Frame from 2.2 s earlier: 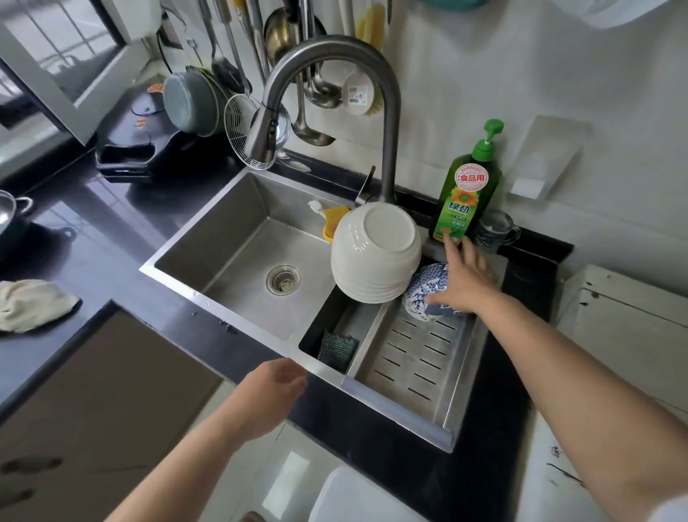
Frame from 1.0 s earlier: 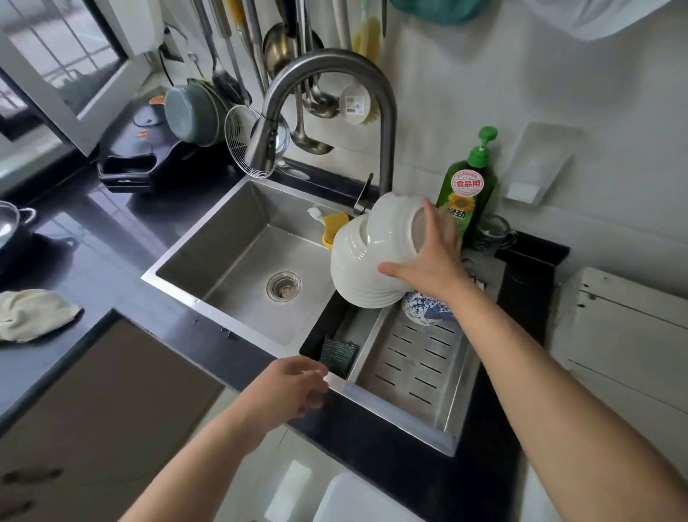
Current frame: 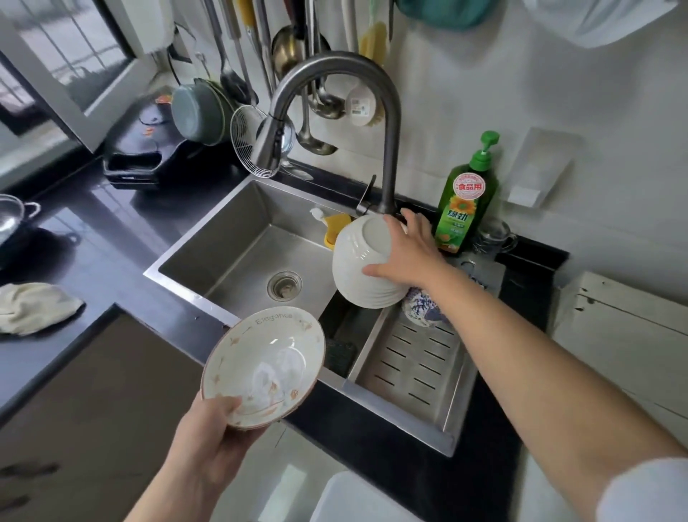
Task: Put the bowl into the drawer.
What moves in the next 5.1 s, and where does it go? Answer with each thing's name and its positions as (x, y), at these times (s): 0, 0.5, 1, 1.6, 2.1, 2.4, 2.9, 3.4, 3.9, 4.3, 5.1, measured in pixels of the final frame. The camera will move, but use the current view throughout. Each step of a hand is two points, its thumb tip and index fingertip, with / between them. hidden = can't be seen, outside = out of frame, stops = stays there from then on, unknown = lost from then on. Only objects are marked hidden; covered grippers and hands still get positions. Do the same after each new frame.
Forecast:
white bowl with orange leaf pattern: (263, 367) (261, 370) (266, 362) (279, 357) (276, 354) (277, 348) (209, 389) outside hidden hidden hidden
white bowl with orange leaf pattern: (372, 256) (369, 257) (370, 254) (373, 253) (373, 249) (415, 230) (382, 337) outside hidden hidden outside
left hand: (249, 405)/(240, 357) (241, 407)/(236, 362) (246, 395)/(241, 356) (254, 385)/(250, 341) (250, 384)/(247, 339) (255, 379)/(249, 335) (186, 430)/(176, 377) outside unknown
right hand: (362, 269)/(384, 214) (350, 275)/(377, 212) (359, 269)/(388, 211) (354, 254)/(393, 207) (358, 248)/(395, 206) (404, 215)/(444, 195) (424, 314)/(375, 310) (124, 466)/(72, 481) unknown

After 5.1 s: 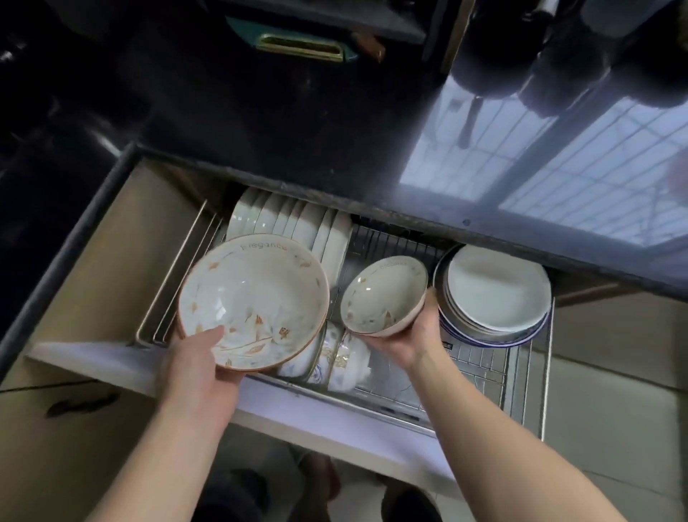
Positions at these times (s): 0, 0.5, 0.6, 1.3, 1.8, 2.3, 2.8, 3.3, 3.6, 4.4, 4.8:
white bowl with orange leaf pattern: (254, 302) (251, 306) (256, 305) (242, 307) (275, 320) (388, 308) (384, 268) (383, 269) (383, 269) (384, 269) (391, 272)
white bowl with orange leaf pattern: (385, 296) (381, 298) (385, 302) (375, 279) (370, 257) (370, 257) hidden hidden hidden hidden hidden
left hand: (227, 329)/(210, 297) (224, 330)/(209, 298) (233, 329)/(216, 295) (220, 332)/(206, 301) (243, 337)/(232, 301) (284, 319)/(284, 302) (250, 340)/(256, 329) (248, 339)/(255, 346) (249, 340)/(253, 357) (249, 340)/(254, 353) (252, 344)/(252, 362)
right hand: (429, 282)/(379, 288) (410, 280)/(378, 293) (415, 294)/(390, 294) (372, 322)/(375, 305) (382, 314)/(364, 326) (409, 354)/(397, 354) (386, 309)/(377, 302) (429, 338)/(430, 324) (464, 352)/(466, 319) (381, 301)/(378, 304) (393, 310)/(390, 297)

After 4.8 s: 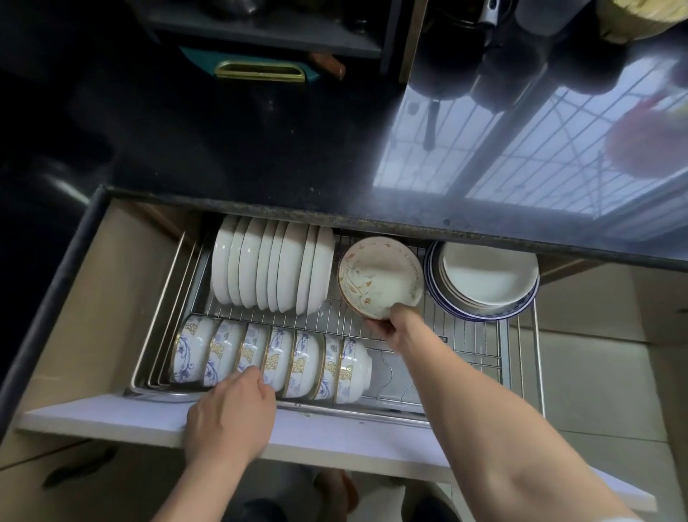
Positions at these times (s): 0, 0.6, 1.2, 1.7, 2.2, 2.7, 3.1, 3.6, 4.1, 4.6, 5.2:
left hand: (257, 373)/(260, 390) (380, 386)/(380, 385) unknown
right hand: (387, 314)/(382, 302) (667, 450)/(643, 448) unknown

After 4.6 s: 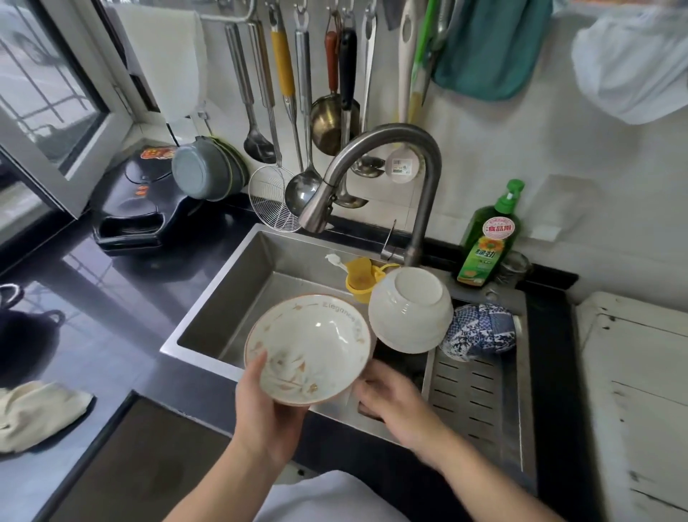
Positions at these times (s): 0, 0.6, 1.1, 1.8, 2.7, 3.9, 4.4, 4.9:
white bowl with orange leaf pattern: (308, 350) (289, 357) (301, 357) (243, 385) hidden hidden hidden hidden
white bowl with orange leaf pattern: (411, 306) (409, 305) (412, 302) (387, 342) outside hidden hidden outside
left hand: (268, 349)/(285, 330) (250, 360)/(259, 340) (268, 359)/(272, 337) (209, 397)/(212, 369) unknown
right hand: (352, 379)/(350, 355) (423, 347)/(418, 298) (427, 344)/(426, 299) (427, 356)/(431, 336) outside unknown

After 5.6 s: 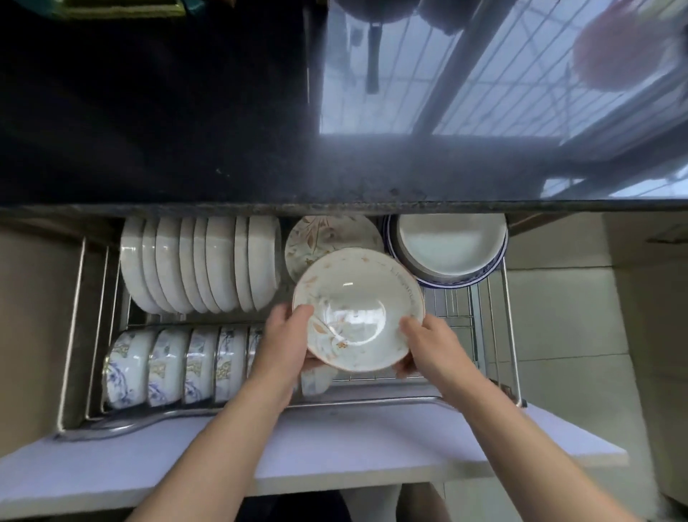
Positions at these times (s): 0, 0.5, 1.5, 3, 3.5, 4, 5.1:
white bowl with orange leaf pattern: (358, 310) (331, 258) (335, 252) stops
left hand: (313, 307)/(318, 303) (295, 293)/(314, 300) (314, 301)/(308, 337) outside outside outside outside
right hand: (407, 324)/(394, 342) (405, 302)/(389, 319) (474, 348)/(464, 359) outside outside outside outside

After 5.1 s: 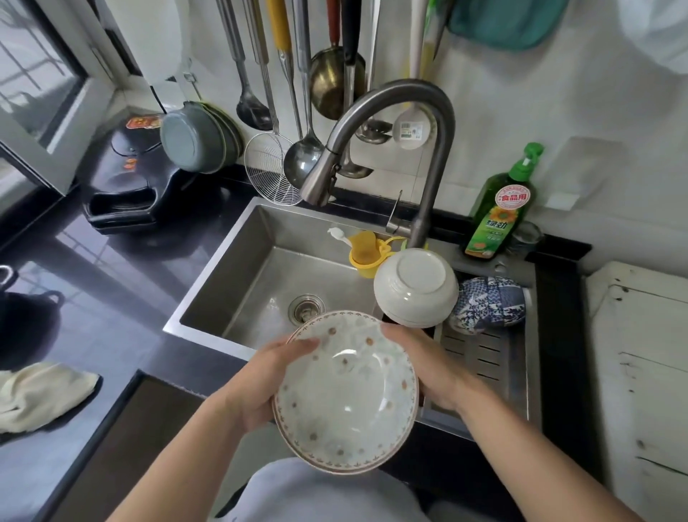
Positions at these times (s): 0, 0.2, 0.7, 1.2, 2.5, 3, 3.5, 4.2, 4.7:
white bowl with orange dots: (346, 392) (320, 381) (277, 366) (270, 369) hidden hidden hidden outside outside
white bowl with orange dots: (416, 286) (416, 286) (413, 286) (416, 284) outside hidden hidden outside outside
left hand: (320, 343)/(331, 343) (283, 335)/(305, 342) (228, 357)/(245, 356) (219, 363)/(238, 360) unknown
right hand: (378, 325)/(357, 341) (362, 307)/(339, 336) (429, 333)/(423, 283) (429, 322)/(432, 280) outside outside outside outside outside

